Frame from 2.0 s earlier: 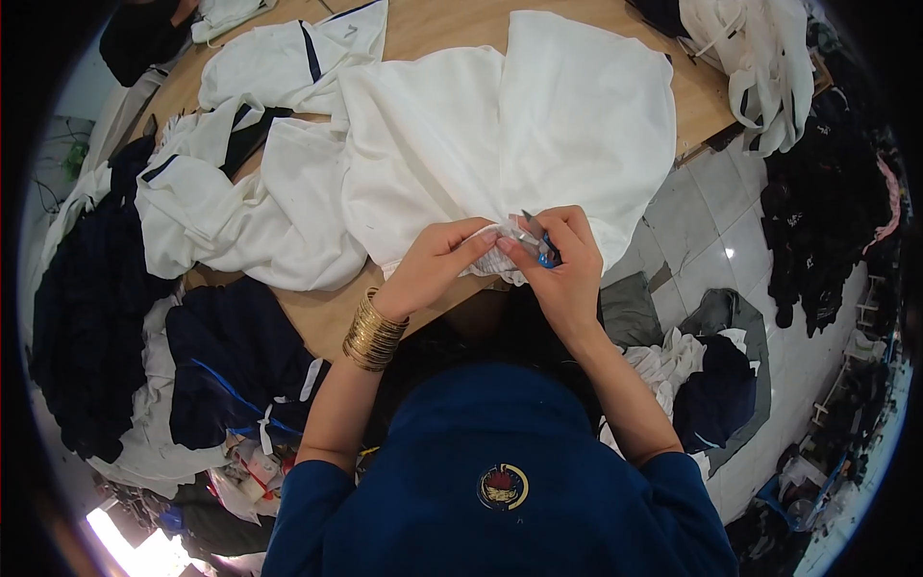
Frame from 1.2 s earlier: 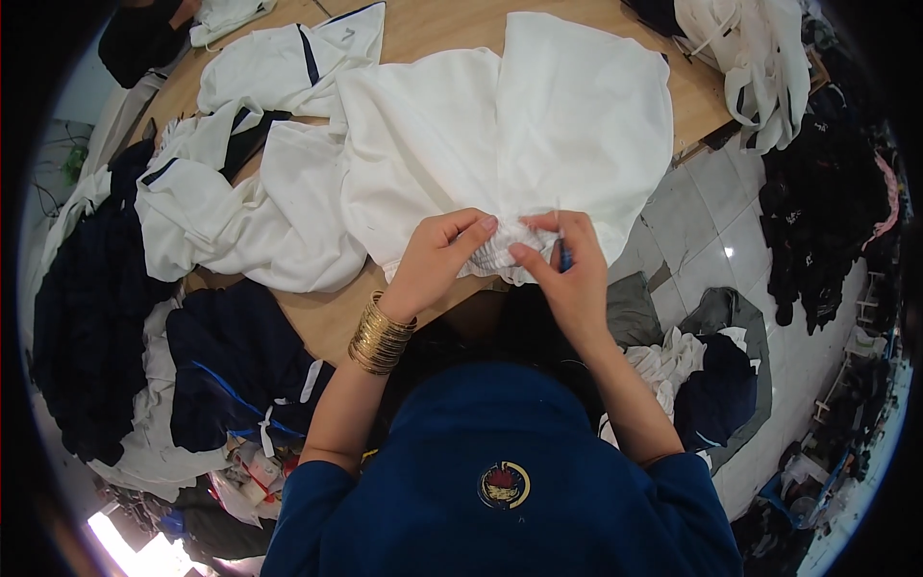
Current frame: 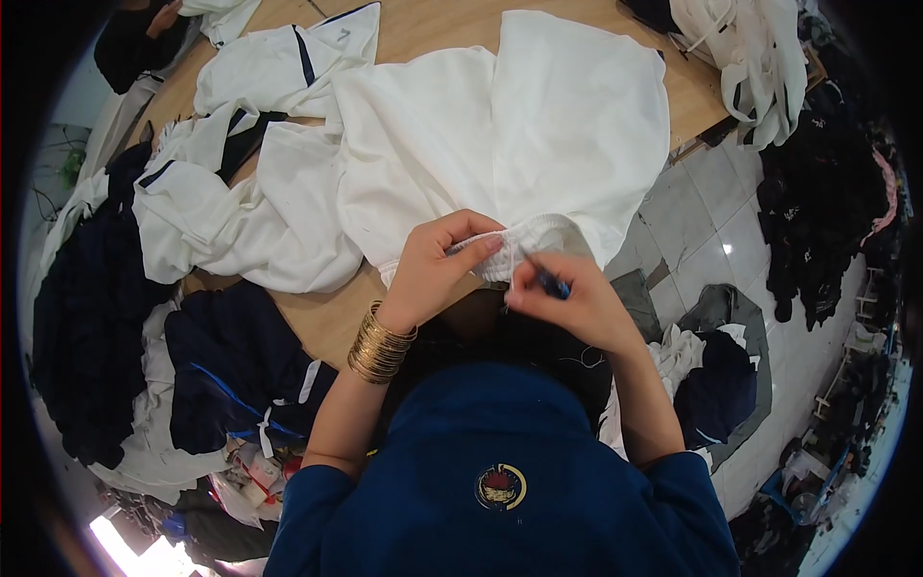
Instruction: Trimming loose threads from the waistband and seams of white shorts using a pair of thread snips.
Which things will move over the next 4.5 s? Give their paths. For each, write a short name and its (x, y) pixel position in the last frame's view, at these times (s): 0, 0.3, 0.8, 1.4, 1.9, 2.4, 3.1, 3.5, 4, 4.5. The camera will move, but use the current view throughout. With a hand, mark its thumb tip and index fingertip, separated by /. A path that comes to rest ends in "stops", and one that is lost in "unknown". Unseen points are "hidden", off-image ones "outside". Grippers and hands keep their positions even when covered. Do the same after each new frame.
blue-handled thread snips: (547, 277) (579, 260) (565, 259) (553, 242) (553, 243) (560, 248) (554, 245) (603, 226) (564, 263) (615, 208)
right hand: (512, 301)/(518, 295) (535, 285)/(546, 270) (532, 265)/(549, 247) (537, 250)/(558, 233) (540, 250)/(563, 236) (531, 264)/(546, 246) (540, 238)/(542, 244) (587, 204)/(571, 229) (515, 268)/(534, 234) (593, 203)/(601, 194)

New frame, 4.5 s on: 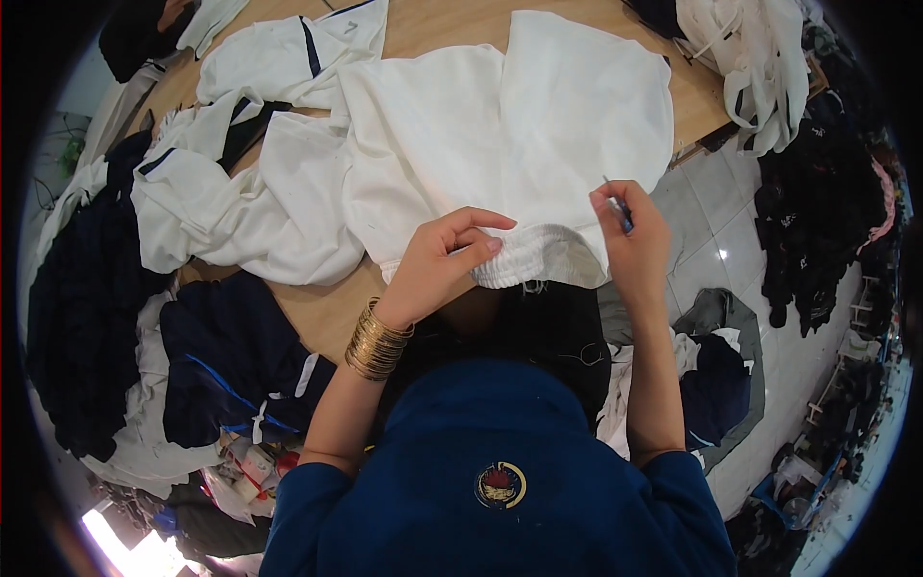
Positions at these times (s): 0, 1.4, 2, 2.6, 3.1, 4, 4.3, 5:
blue-handled thread snips: (619, 208) (575, 275) (554, 261) (569, 234) (593, 215) (545, 306) (575, 248) (555, 260)
right hand: (597, 202)/(605, 194) (539, 291)/(547, 280) (534, 268)/(543, 242) (545, 247)/(549, 243) (568, 223)/(575, 214) (536, 312)/(536, 302) (555, 264)/(566, 240) (541, 270)/(562, 250)

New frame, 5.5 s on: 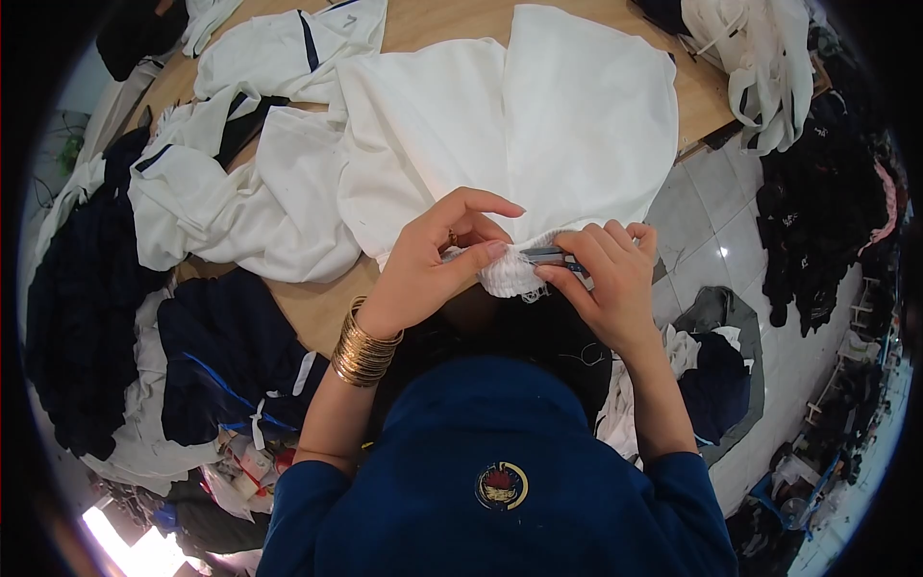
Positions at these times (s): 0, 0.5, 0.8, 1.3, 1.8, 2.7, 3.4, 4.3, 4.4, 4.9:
blue-handled thread snips: (554, 257) (553, 257) (555, 257) (548, 257) (567, 248) (572, 253) (549, 256) (549, 256) (569, 244) (559, 256)

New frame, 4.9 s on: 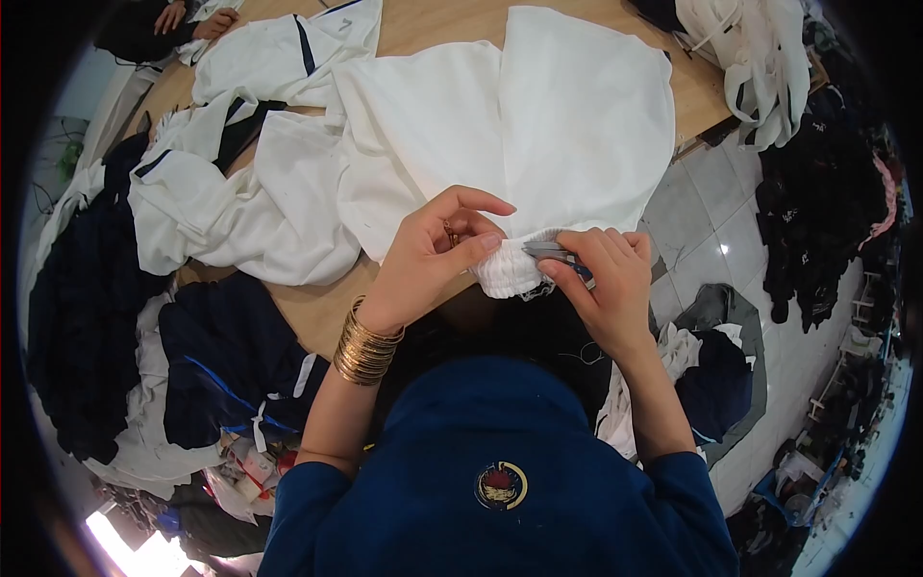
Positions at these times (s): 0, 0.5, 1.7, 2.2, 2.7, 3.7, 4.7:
blue-handled thread snips: (555, 255) (556, 255) (555, 255) (550, 250) (547, 253) (551, 313) (552, 262)
right hand: (543, 263)/(562, 245) (544, 263)/(563, 244) (539, 262)/(558, 246) (536, 258)/(553, 242) (531, 260)/(549, 246) (520, 313)/(533, 289) (534, 277)/(554, 254)

